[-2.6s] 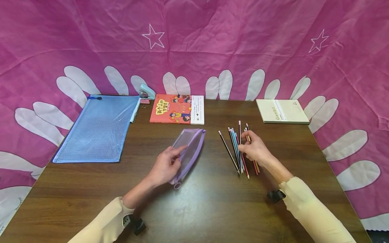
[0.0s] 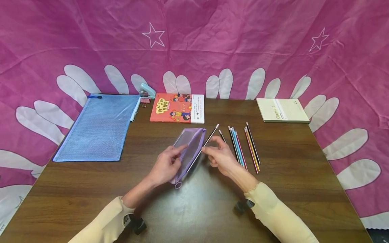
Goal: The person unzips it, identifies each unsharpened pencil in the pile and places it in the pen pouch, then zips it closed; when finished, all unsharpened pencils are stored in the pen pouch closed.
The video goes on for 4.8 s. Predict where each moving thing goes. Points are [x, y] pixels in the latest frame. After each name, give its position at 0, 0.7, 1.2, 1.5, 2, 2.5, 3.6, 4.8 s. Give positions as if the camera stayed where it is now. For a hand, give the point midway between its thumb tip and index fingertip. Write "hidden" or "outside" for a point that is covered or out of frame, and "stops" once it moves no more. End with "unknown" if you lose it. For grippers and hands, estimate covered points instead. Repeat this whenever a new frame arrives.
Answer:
black and silver striped pencil: [202, 148] [198, 150] [196, 148] [194, 149] [193, 148] hidden hidden hidden
right hand: [203, 147] [198, 148] [194, 150] [192, 150] [191, 151] [193, 150] [249, 141] [248, 144]

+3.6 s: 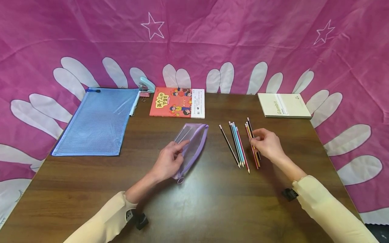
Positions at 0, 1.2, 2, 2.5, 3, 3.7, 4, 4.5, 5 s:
red striped pencil: [252, 146] [251, 146] [251, 146] [249, 146] [249, 146] [247, 147] [247, 145] [243, 145] [232, 145]
right hand: [250, 137] [249, 140] [248, 139] [247, 139] [246, 138] [243, 138] [244, 136] [240, 135] [230, 137]

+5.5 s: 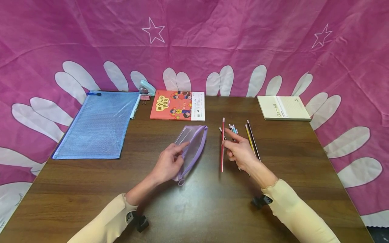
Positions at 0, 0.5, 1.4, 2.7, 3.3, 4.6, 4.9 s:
red striped pencil: [223, 144] [212, 141] [200, 145] [195, 148] hidden hidden hidden
left hand: [184, 151] [184, 151] [184, 150] [185, 149] [184, 148] [180, 143] [180, 143]
right hand: [222, 136] [213, 134] [203, 137] [196, 144] [199, 146] [249, 139] [250, 139]

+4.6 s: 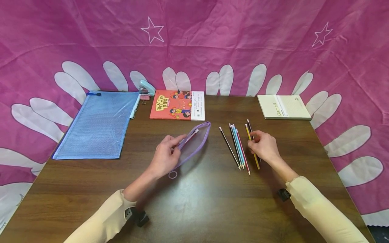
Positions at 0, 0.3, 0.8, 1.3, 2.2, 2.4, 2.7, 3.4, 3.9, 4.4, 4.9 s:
yellow striped pencil: [252, 146] [252, 146] [252, 147] [252, 147] [249, 148] [249, 148] [248, 145] [234, 143] [226, 139] [216, 136] [214, 134]
right hand: [249, 138] [250, 138] [249, 139] [248, 140] [244, 139] [243, 139] [242, 137] [232, 135] [225, 131] [216, 128] [215, 126]

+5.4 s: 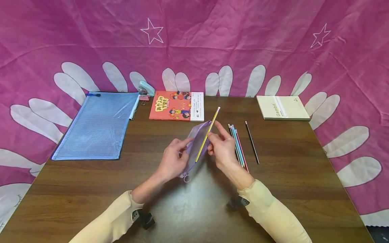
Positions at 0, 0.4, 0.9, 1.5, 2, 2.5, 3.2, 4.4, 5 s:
yellow striped pencil: [207, 134] [202, 139] [200, 143] [199, 145] [198, 144] hidden hidden hidden hidden
right hand: [210, 127] [204, 131] [201, 137] [200, 139] [199, 141] [205, 140] [229, 139] [254, 138] [249, 138]

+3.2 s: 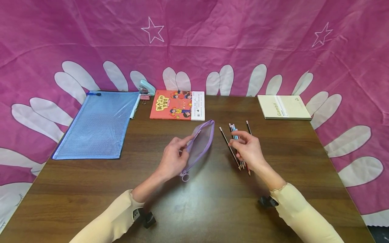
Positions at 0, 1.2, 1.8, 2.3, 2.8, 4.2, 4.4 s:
black striped pencil: [253, 142] [253, 142] [253, 143] [252, 144] [251, 143] [227, 135] [224, 135]
right hand: [230, 139] [255, 138] [250, 138] [249, 138] [249, 136] [228, 128] [225, 128]

